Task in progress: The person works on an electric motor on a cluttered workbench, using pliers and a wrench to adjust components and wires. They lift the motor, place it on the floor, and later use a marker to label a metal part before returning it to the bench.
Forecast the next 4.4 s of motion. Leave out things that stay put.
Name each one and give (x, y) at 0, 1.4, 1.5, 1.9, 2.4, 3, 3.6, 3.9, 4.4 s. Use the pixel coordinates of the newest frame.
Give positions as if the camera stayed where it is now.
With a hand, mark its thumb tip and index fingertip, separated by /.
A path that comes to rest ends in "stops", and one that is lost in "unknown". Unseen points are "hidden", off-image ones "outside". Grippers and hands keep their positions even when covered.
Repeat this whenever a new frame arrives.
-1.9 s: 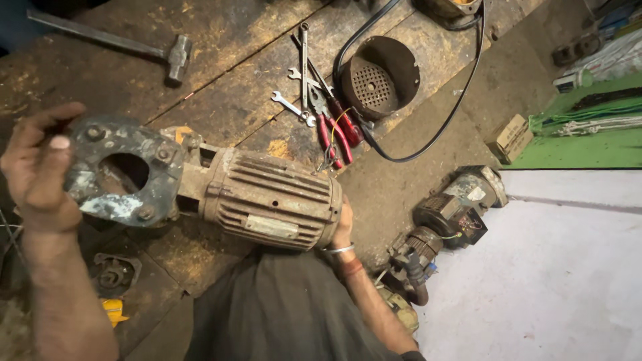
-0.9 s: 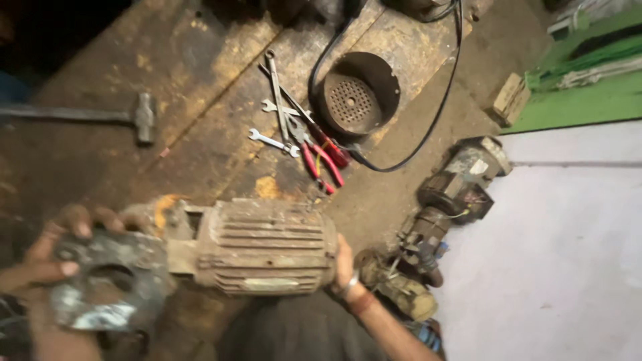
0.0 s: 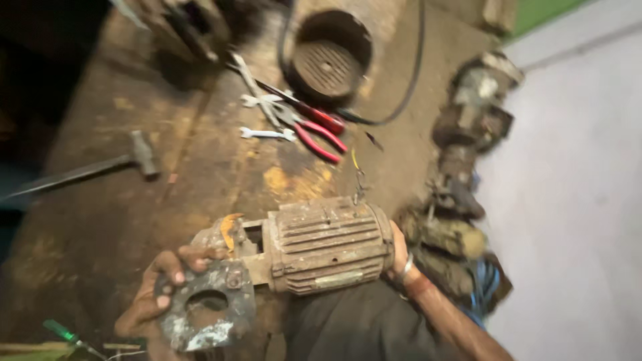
ribbed motor housing: (329, 246) (342, 258) (342, 258) (358, 260) (388, 290) (368, 253) (336, 235) (348, 227) (352, 223)
flanged pump casing with rotor: (213, 291) (242, 308) (241, 313) (271, 298) (325, 288) (328, 266) (318, 262) (343, 259) (349, 249)
left hand: (165, 297)/(184, 272) (255, 332)/(265, 283) (255, 339)/(266, 290) (276, 338)/(279, 308) (310, 278)/(318, 283) (308, 245)/(317, 251) (294, 258)/(303, 257) (323, 254)/(335, 258) (328, 236)/(342, 239)
right hand: (384, 222)/(368, 222) (404, 248)/(376, 237) (401, 239)/(367, 233) (396, 241)/(377, 231) (420, 294)/(401, 278) (382, 257)/(384, 248) (344, 224)/(344, 224) (364, 227)/(353, 229) (367, 260)/(353, 251)

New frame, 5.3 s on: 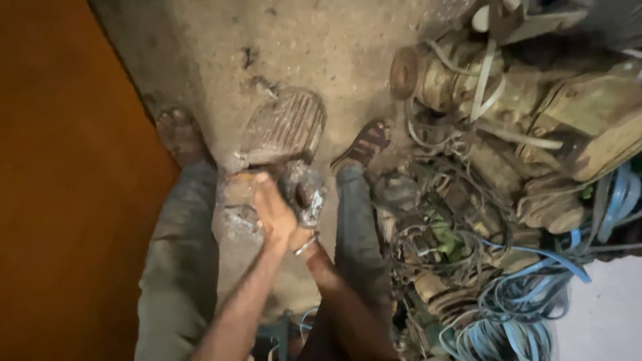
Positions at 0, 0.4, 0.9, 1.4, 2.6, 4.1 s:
ribbed motor housing: (285, 128) (286, 122) (298, 112) (303, 104) hidden hidden
flanged pump casing with rotor: (286, 196) (280, 181) (303, 172) (315, 156) (304, 81) (312, 93)
left hand: (280, 180)/(275, 166) (251, 160)/(249, 152) (277, 156)/(271, 140) (299, 144)/(286, 109) (290, 45)/(275, 33) (282, 57)/(280, 81)
right hand: (259, 209)/(267, 178) (250, 213)/(257, 178) (286, 196)/(307, 162) (319, 167)/(327, 146) (323, 77)/(326, 53) (333, 77)/(333, 58)

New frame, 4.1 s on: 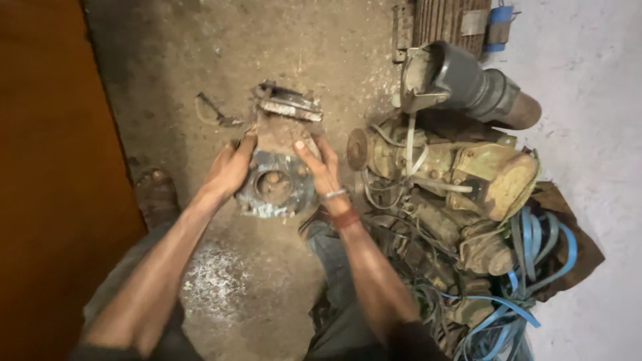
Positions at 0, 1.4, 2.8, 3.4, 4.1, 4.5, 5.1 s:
flanged pump casing with rotor: (281, 152) (261, 170) (254, 189) (250, 184) (256, 185) (274, 155) (275, 187)
left hand: (259, 122)/(255, 144) (251, 151)/(234, 154) (259, 225)/(235, 181) (233, 182)/(222, 170) (229, 163)/(234, 167) (259, 129)/(254, 120) (244, 173)/(255, 191)
right hand: (297, 139)/(298, 130) (282, 168)/(285, 158) (273, 195)/(284, 185) (273, 187)/(279, 175) (286, 189)/(287, 180) (309, 145)/(300, 163) (316, 181)/(309, 182)

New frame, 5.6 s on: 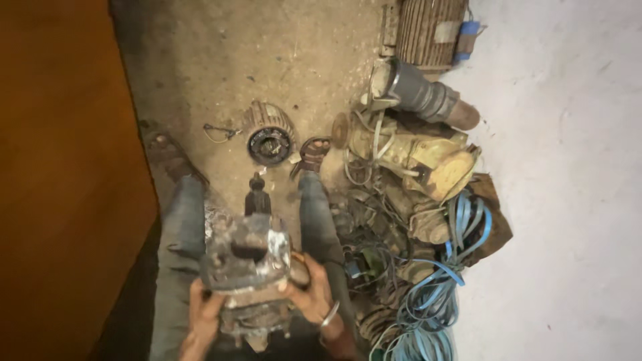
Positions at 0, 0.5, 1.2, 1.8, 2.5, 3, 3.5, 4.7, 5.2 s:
flanged pump casing with rotor: (251, 276) (297, 286) outside outside outside outside stops
left hand: (223, 280)/(220, 263) (272, 320)/(257, 291) unknown
right hand: (278, 285)/(286, 256) (310, 306)/(316, 277) outside outside outside unknown

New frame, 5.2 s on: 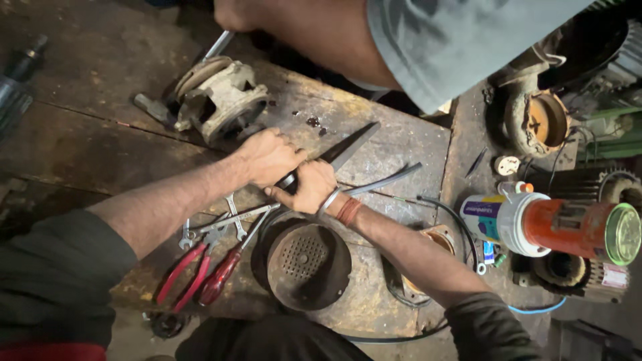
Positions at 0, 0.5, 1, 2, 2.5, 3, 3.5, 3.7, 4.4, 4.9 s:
rotor with beige bracket and impeller: (233, 108) (231, 107) (231, 106) (225, 104) (226, 102) (225, 100) (225, 93) (221, 96) (221, 95) (223, 91)
left hand: (280, 175)/(292, 155) (282, 172)/(293, 155) (283, 167)/(296, 150) (267, 174)/(285, 155) (268, 174)/(285, 156) (264, 174)/(297, 152) (263, 169)/(285, 149) (275, 170)/(287, 153) (262, 170)/(283, 146) (263, 165)/(288, 138)
right hand: (268, 195)/(288, 182) (269, 192)/(291, 181) (271, 188)/(289, 176) (278, 181)/(290, 175) (276, 182)/(292, 177) (272, 181)/(289, 173) (271, 179)/(285, 168) (270, 173)/(285, 158) (272, 176)/(287, 167) (273, 171)/(289, 166)

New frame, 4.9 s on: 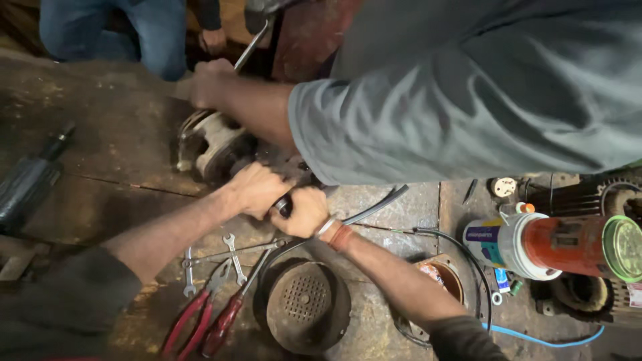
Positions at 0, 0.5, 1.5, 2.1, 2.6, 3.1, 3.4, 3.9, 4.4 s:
rotor with beige bracket and impeller: (223, 150) (225, 152) (216, 168) (213, 188) (206, 183) (211, 181) stops
left hand: (264, 211)/(286, 184) (264, 213)/(290, 188) (263, 230)/(276, 209) (260, 243)/(273, 225) (252, 241)/(271, 215) (252, 239)/(273, 215) (261, 234)/(278, 216) (264, 230)/(281, 214) (256, 236)/(275, 217)
right hand: (273, 216)/(287, 210) (271, 219)/(286, 212) (269, 235)/(283, 221) (263, 257)/(278, 240) (252, 253)/(270, 235) (263, 249)/(268, 233) (262, 249)/(267, 235) (264, 246)/(270, 234) (256, 247)/(263, 234)

